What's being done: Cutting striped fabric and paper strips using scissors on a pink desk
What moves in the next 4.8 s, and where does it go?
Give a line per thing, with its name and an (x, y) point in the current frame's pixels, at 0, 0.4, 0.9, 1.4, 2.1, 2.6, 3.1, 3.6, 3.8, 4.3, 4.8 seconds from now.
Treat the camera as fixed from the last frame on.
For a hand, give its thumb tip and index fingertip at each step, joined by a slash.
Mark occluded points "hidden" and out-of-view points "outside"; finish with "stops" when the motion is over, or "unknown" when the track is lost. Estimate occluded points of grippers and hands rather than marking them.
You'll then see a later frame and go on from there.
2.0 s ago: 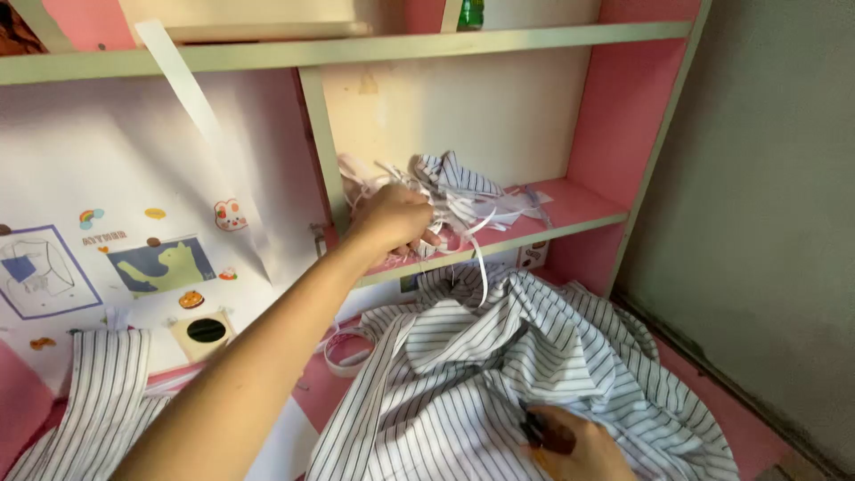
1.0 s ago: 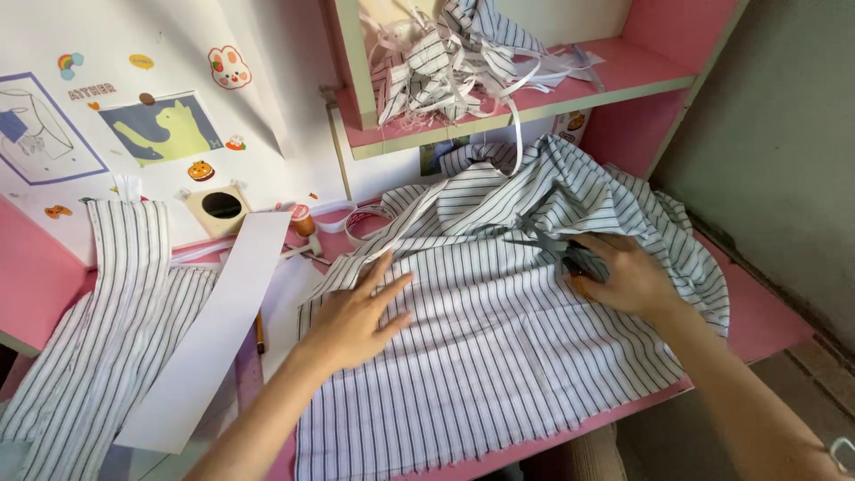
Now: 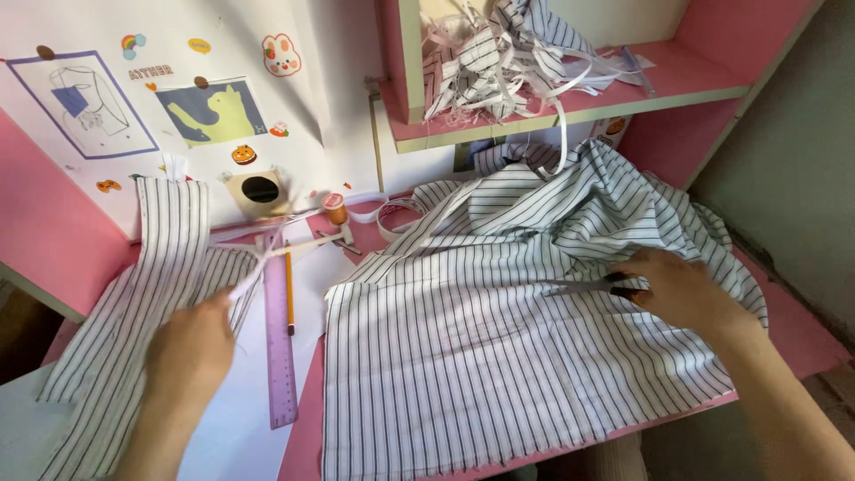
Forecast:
orange-handled scissors: (609, 285) (633, 293) (643, 285) stops
large striped fabric: (534, 301) (534, 301) (534, 301) (534, 301) (534, 301) (534, 301) (534, 301) (534, 301) (534, 301) (547, 253) (545, 253)
wide white paper strip: (251, 278) (417, 376) (469, 395) (469, 391) (458, 381) (462, 373) (466, 377) (464, 380) (467, 379) hidden hidden
left hand: (214, 317)/(228, 306) (394, 369)/(425, 329) (434, 394)/(433, 361) (433, 398)/(418, 365) (457, 458)/(456, 433) (449, 425)/(447, 422) (426, 426)/(464, 410) (445, 427)/(449, 422) (448, 422)/(439, 437) (437, 322)/(430, 335) (432, 309)/(429, 309)
right hand: (628, 294)/(609, 268) (658, 311)/(640, 274) (546, 348)/(543, 309) (545, 345)/(534, 322) (496, 412)/(475, 404) (500, 454)/(479, 408) (513, 422)/(513, 423) (516, 420)/(497, 402) (528, 448)/(513, 389) (535, 322)/(565, 322) (538, 290)/(535, 288)

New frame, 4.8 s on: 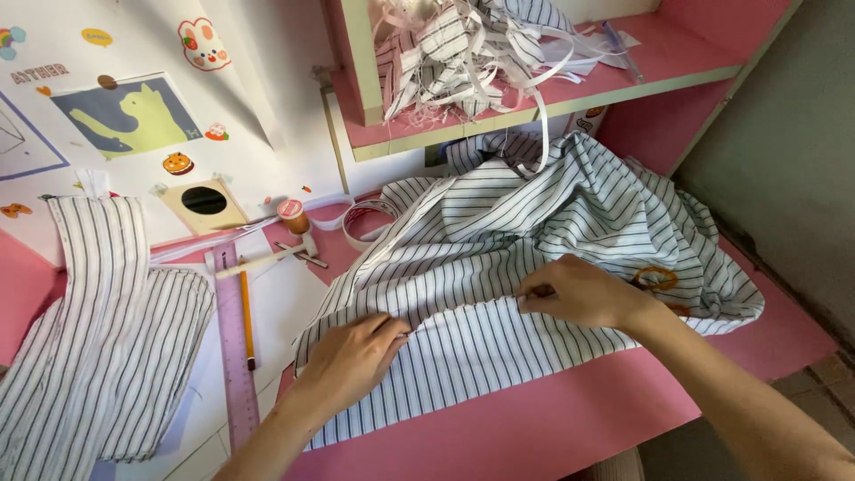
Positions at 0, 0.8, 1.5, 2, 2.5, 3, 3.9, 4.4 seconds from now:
orange-handled scissors: (653, 283) (653, 283) (653, 283) (653, 283) (631, 297) (641, 287) (615, 326) (705, 416)
left hand: (404, 338)/(401, 337) (395, 343)/(402, 314) (453, 415)/(464, 364) (453, 417)/(457, 355) (445, 402)/(464, 358) (448, 409)/(467, 366) (444, 408)/(469, 365) (540, 400)/(548, 360)
right hand: (521, 308)/(517, 303) (451, 385)/(432, 333) (457, 387)/(434, 336) (552, 314)/(530, 287) (664, 301)/(615, 269) (663, 304)/(635, 273) (592, 337)/(584, 293) (717, 425)/(673, 433)

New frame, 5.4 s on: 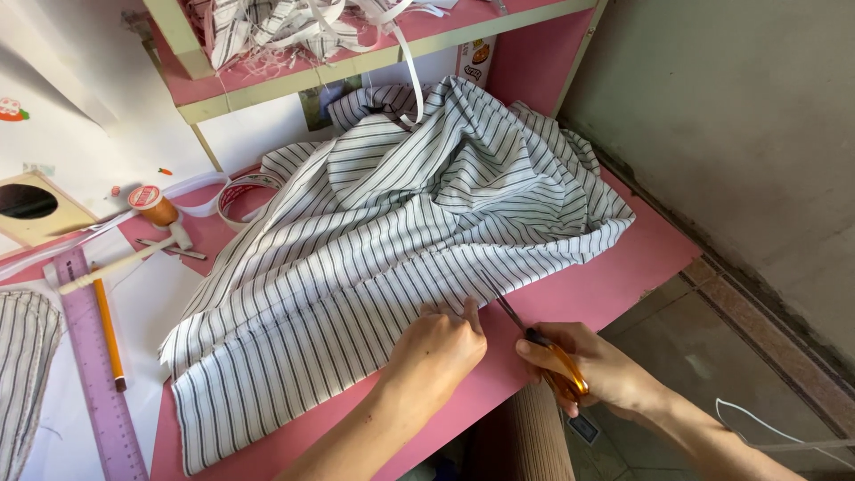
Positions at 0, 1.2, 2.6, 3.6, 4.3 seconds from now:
orange-handled scissors: (538, 343) (521, 339) (504, 317) (496, 304) (491, 296)
left hand: (425, 348)/(465, 299) (440, 331)/(472, 289) (438, 328)/(449, 321) (431, 336)/(449, 308) (431, 340)/(456, 312)
right hand: (514, 344)/(537, 373) (496, 345)/(525, 369) (476, 315)/(480, 336) (480, 314)/(482, 326) (464, 297)/(465, 317)

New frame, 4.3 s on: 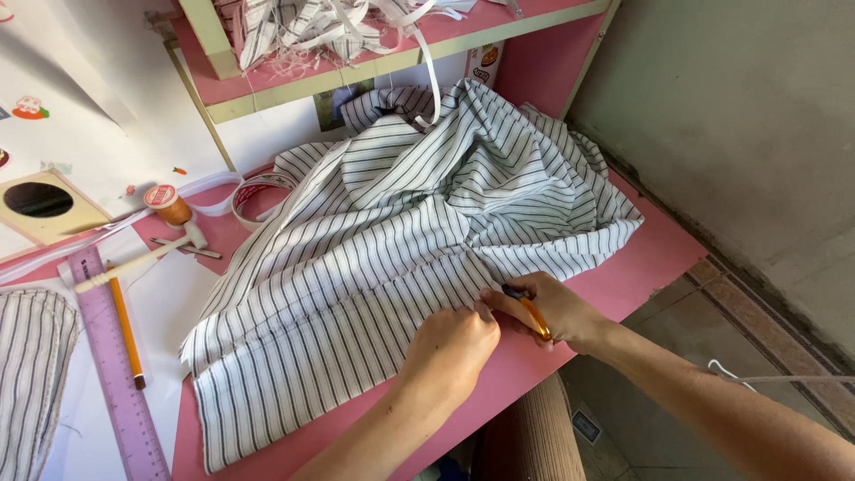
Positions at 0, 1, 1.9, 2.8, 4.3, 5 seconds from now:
orange-handled scissors: (517, 297) (521, 313) (243, 237) (393, 261) (472, 451) (419, 450)
large striped fabric: (425, 234) (424, 246) (462, 246) (416, 271) (409, 280) (409, 280)
left hand: (449, 340)/(474, 313) (453, 381)/(474, 338) (468, 416)/(463, 405) outside (256, 452)/(249, 428) (255, 467)/(232, 432)
right hand: (484, 298)/(484, 317) (485, 315)/(523, 340) (288, 244)/(228, 227) (392, 274)/(368, 249) (453, 476)/(450, 477) outside

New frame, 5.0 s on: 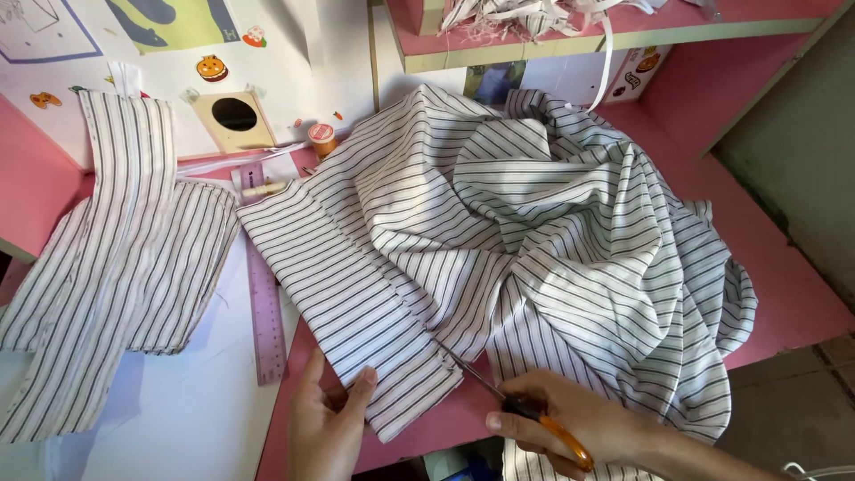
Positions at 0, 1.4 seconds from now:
orange-handled scissors: (517, 405) (431, 364)
left hand: (373, 368)/(355, 336) (347, 405)/(308, 364)
right hand: (485, 421)/(503, 444) (405, 377)/(442, 413)

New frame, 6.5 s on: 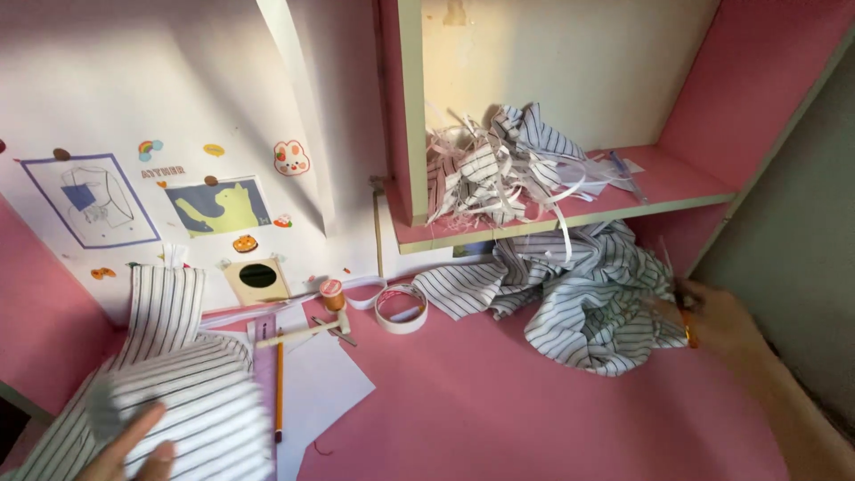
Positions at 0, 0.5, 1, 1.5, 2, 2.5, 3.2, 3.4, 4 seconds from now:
orange-handled scissors: (681, 302) (624, 362) (624, 403) (624, 403) (624, 403) (624, 403) (624, 403) (624, 403) hidden
wide white paper strip: hidden outside outside outside outside outside outside (449, 477) (610, 370)
cut rectangle of striped fabric: hidden outside outside outside (442, 456) (413, 438) (421, 420) outside (424, 420)
right hand: (646, 303)/(675, 293) (651, 404)/(605, 338) outside/(549, 458) outside (537, 421)/(538, 416) (510, 461)/(505, 426) (516, 456)/(521, 422) (554, 412)/(559, 413) (670, 398)/(659, 402)

